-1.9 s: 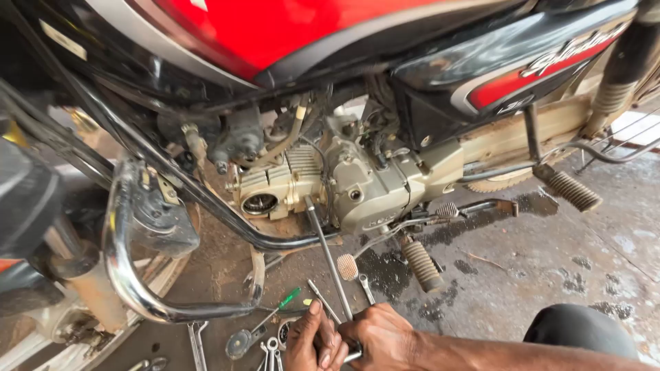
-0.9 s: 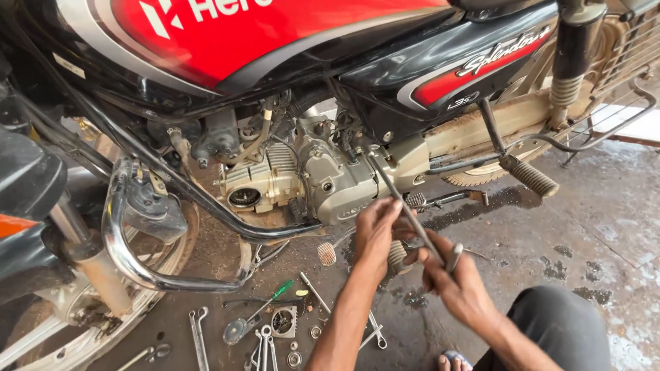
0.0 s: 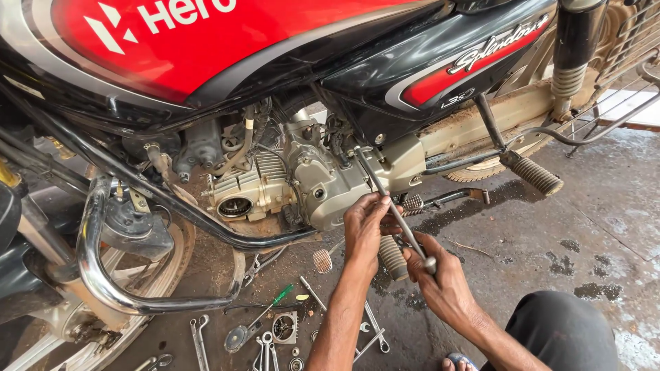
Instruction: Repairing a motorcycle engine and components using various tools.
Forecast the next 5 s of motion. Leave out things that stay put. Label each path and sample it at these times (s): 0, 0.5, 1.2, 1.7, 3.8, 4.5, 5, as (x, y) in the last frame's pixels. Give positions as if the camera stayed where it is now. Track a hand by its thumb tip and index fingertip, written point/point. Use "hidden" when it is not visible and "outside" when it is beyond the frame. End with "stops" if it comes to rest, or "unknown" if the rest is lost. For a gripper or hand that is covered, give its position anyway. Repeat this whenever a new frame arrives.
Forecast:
T-handle socket wrench: (392, 208) (390, 206) (394, 192) (389, 190) hidden hidden hidden
left hand: (386, 198)/(392, 196) (389, 205)/(391, 199) (456, 216)/(457, 244) (473, 215)/(473, 225) unknown
right hand: (406, 252)/(405, 240) (412, 248)/(413, 231) (423, 275)/(417, 260) (416, 270)/(417, 267) (395, 346)/(382, 323) outside/(396, 363) outside

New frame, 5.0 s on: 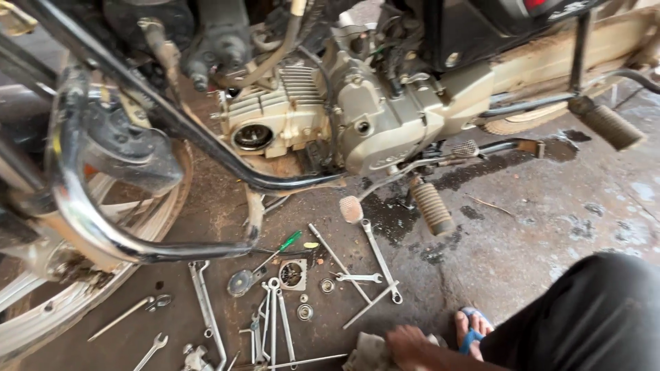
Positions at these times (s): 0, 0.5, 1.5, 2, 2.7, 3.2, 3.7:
beige cloth rag: (373, 355) (369, 330) (370, 250) (335, 228) (382, 307) (403, 344) (408, 334)
right hand: (396, 354)/(396, 347) (362, 294)/(358, 287) (376, 234)/(352, 237) (356, 250)/(350, 239) (388, 254)/(374, 245) (395, 261)/(386, 252) (412, 313)/(406, 308)

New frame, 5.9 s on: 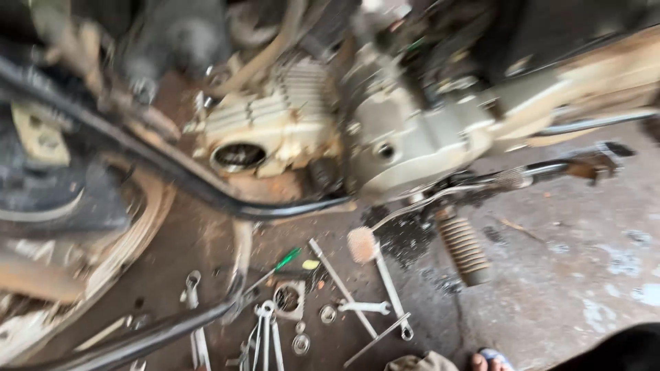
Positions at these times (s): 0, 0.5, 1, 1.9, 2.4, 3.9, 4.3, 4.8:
double-ended ring spanner: (193, 328) (245, 365) outside (436, 142) (421, 127) (496, 239) (530, 291) (566, 271)

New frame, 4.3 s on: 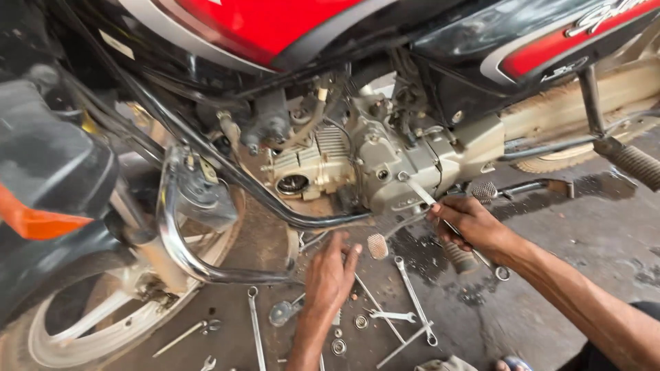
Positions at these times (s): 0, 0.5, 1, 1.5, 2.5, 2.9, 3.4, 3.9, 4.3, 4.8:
double-ended ring spanner: (451, 224) (486, 220) (555, 213) (519, 241) (593, 216) (619, 192) (593, 171) (592, 165) (576, 141) (595, 148)
left hand: (359, 247)/(347, 237) (362, 243)/(348, 230) (366, 246)/(355, 233) (392, 244)/(382, 233) (430, 245)/(430, 232) (466, 245)/(462, 243) (468, 241)/(462, 240) (468, 239)/(463, 238) (479, 235)/(476, 235) (476, 234)/(473, 235)
right hand: (435, 206)/(430, 220) (471, 203)/(465, 218) (534, 194)/(525, 203) (512, 230)/(510, 240) (581, 197)/(566, 196) (607, 179)/(605, 185) (573, 170)/(571, 168) (574, 152)/(581, 152) (560, 140)/(573, 131) (593, 143)/(600, 136)

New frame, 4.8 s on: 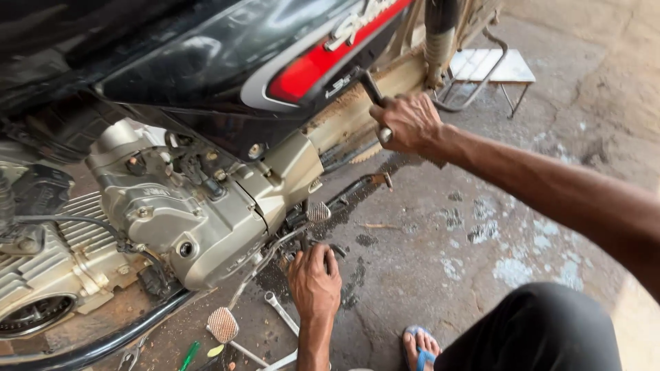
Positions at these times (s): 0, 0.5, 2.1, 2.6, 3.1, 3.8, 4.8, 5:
double-ended ring spanner: (390, 128) (387, 134) (522, 136) (527, 163) (511, 155) (506, 159) (333, 312) (316, 309)
right hand: (386, 124)/(389, 115) (379, 135)/(380, 123) (482, 130)/(464, 128) (454, 156)/(438, 145) (470, 146)/(451, 142) (466, 146)/(452, 142) (330, 295)/(339, 293) (314, 277)/(315, 287)

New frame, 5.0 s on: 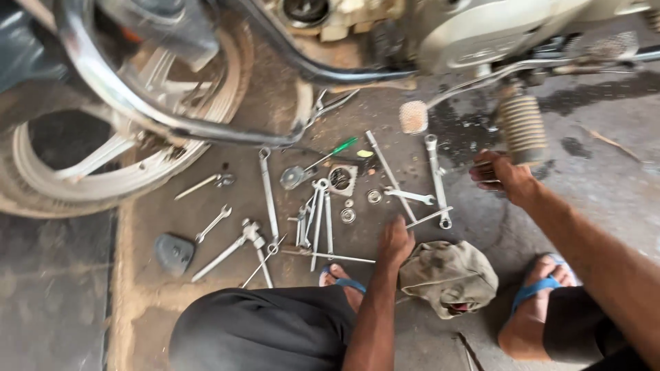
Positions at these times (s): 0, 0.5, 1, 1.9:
beige cloth rag: (451, 278) (452, 280) (440, 289) (428, 288)
double-ended ring spanner: (489, 173) (440, 186) stops
left hand: (412, 231)/(404, 219) (416, 273)/(415, 266) (406, 240)/(399, 236) (401, 246)/(397, 246)
right hand: (481, 154)/(473, 164) (438, 219)/(436, 224) (418, 256)/(431, 249) (423, 254)/(426, 245)

